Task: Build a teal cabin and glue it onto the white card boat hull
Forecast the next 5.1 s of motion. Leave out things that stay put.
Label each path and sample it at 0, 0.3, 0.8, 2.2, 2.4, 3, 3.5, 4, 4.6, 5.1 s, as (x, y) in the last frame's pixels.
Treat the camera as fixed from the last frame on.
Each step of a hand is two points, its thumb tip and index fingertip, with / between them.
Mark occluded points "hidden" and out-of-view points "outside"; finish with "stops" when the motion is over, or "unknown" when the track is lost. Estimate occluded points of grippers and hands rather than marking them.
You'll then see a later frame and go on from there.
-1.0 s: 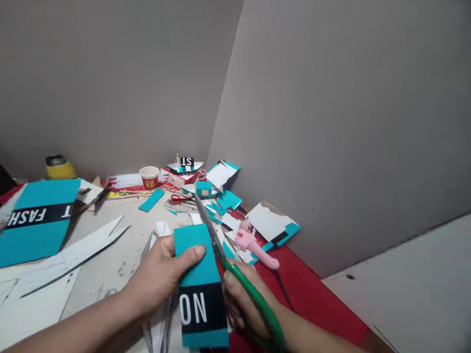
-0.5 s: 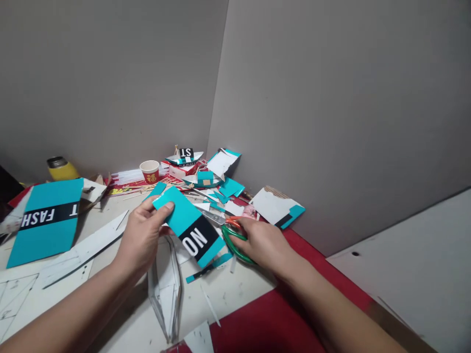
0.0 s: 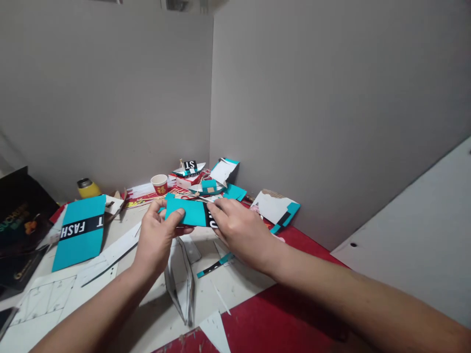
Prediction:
teal card piece with black lettered band: (191, 213) (187, 208) (177, 187) (176, 236) (177, 240) (176, 251) (175, 256) (175, 259) (177, 261) (175, 264)
left hand: (184, 206)/(174, 201) (182, 221)/(175, 214) (166, 204)/(168, 211) (169, 250)/(178, 226) (177, 254)/(178, 230) (176, 273)/(172, 241) (174, 274)/(171, 243) (172, 276)/(174, 244) (173, 280)/(177, 247) (170, 283)/(177, 249)
right hand: (215, 220)/(206, 208) (210, 210)/(203, 212) (186, 197)/(181, 185) (188, 244)/(173, 221) (189, 246)/(174, 226) (189, 269)/(173, 235) (186, 273)/(170, 241) (187, 274)/(169, 245) (189, 278)/(174, 249) (187, 280)/(172, 251)

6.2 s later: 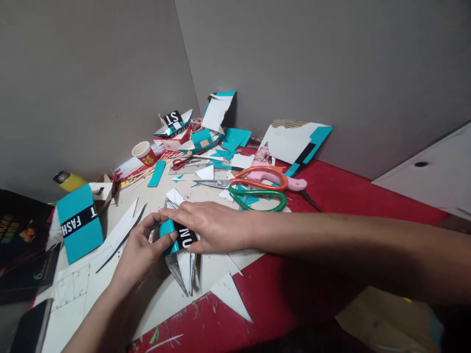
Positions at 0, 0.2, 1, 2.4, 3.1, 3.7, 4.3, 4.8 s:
teal card piece with black lettered band: (177, 236) (178, 235) (173, 238) (169, 242) (166, 239) (160, 244) (156, 240) (155, 235)
white card boat hull: (182, 257) (182, 257) (182, 257) (163, 270) (158, 272) (156, 269) (154, 266) (149, 261)
left hand: (176, 230)/(173, 218) (179, 231)/(173, 220) (161, 221)/(164, 214) (157, 226)/(164, 215) (153, 225)/(162, 215) unknown
right hand: (189, 247)/(159, 215) (189, 248)/(160, 214) (185, 253)/(163, 234) (185, 252)/(161, 230) (179, 256)/(160, 226) (172, 262)/(154, 233) (169, 269)/(146, 224) (175, 229)/(164, 208)

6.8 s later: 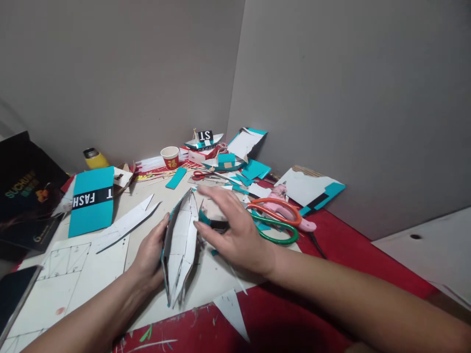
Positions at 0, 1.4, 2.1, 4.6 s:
white card boat hull: (180, 247) (182, 268) (179, 263) (191, 257)
left hand: (174, 218)/(185, 215) (186, 229)/(194, 230) (183, 224)/(188, 229) (176, 225)/(181, 218)
right hand: (197, 226)/(192, 195) (186, 265)/(182, 260) (178, 285)/(179, 264) (197, 215)/(199, 217)

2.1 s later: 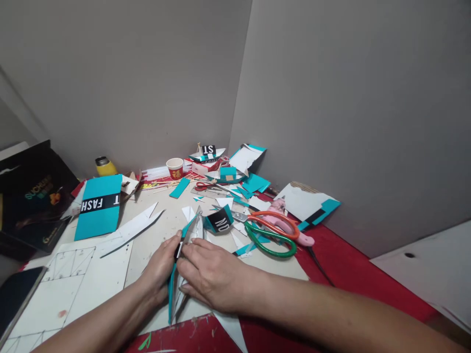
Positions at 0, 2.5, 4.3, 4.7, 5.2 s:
white card boat hull: (181, 270) (193, 264) (194, 266) (203, 271) (187, 275)
left hand: (186, 232)/(190, 238) (180, 233)/(184, 227) (183, 233)/(189, 227) (198, 240)/(196, 221) (182, 238)/(192, 224)
right hand: (179, 291)/(181, 272) (200, 223)/(202, 225) (206, 222)/(209, 227) (204, 231)/(203, 237) (196, 229)/(195, 233)

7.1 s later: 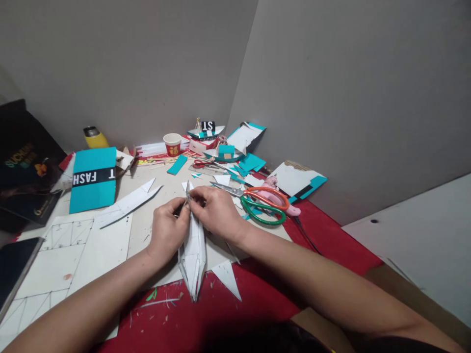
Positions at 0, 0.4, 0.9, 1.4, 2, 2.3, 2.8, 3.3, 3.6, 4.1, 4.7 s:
white card boat hull: (192, 247) (166, 231) (165, 223) (169, 228) (167, 230) (164, 226) (166, 224) (163, 220) (175, 235) stops
left hand: (190, 207)/(195, 204) (166, 191)/(167, 188) (158, 190)/(155, 188) (159, 194)/(157, 193) (162, 196)/(160, 201) (168, 205)/(161, 201) (168, 206)/(164, 194) (149, 203)/(144, 199) (132, 189)/(129, 180) (183, 204)/(194, 178) (172, 196)/(184, 181)
right hand: (192, 202)/(187, 202) (215, 183)/(212, 184) (217, 182)/(222, 193) (176, 229)/(174, 229) (172, 233)/(174, 237) unknown

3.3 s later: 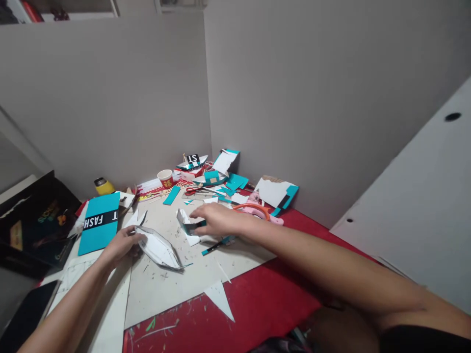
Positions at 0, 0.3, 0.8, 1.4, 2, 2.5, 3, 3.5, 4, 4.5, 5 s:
teal card piece with black lettered band: (191, 224) (188, 225) (184, 225) (179, 224) (177, 213) (174, 207) (183, 215) (182, 215) (159, 205) (168, 208) (158, 203)
white card boat hull: (159, 248) (165, 259) stops
left hand: (148, 234)/(145, 231) (131, 225)/(130, 217) (168, 232)/(169, 211) (159, 226)/(166, 213) (165, 223)/(171, 210) (165, 224)/(155, 194) (175, 232)/(165, 210) (170, 225)/(170, 207) (156, 214)/(158, 211) (165, 220)/(167, 220) (157, 212)/(159, 207)
right hand: (196, 230)/(192, 223) (192, 225)/(191, 228) (194, 222)/(188, 224) (193, 229)/(187, 220) (191, 219)/(181, 200) (190, 212)/(175, 190) (194, 209)/(181, 191) (183, 208)/(172, 202) (187, 199)/(184, 184) (177, 218)/(172, 197) (201, 198)/(197, 191)

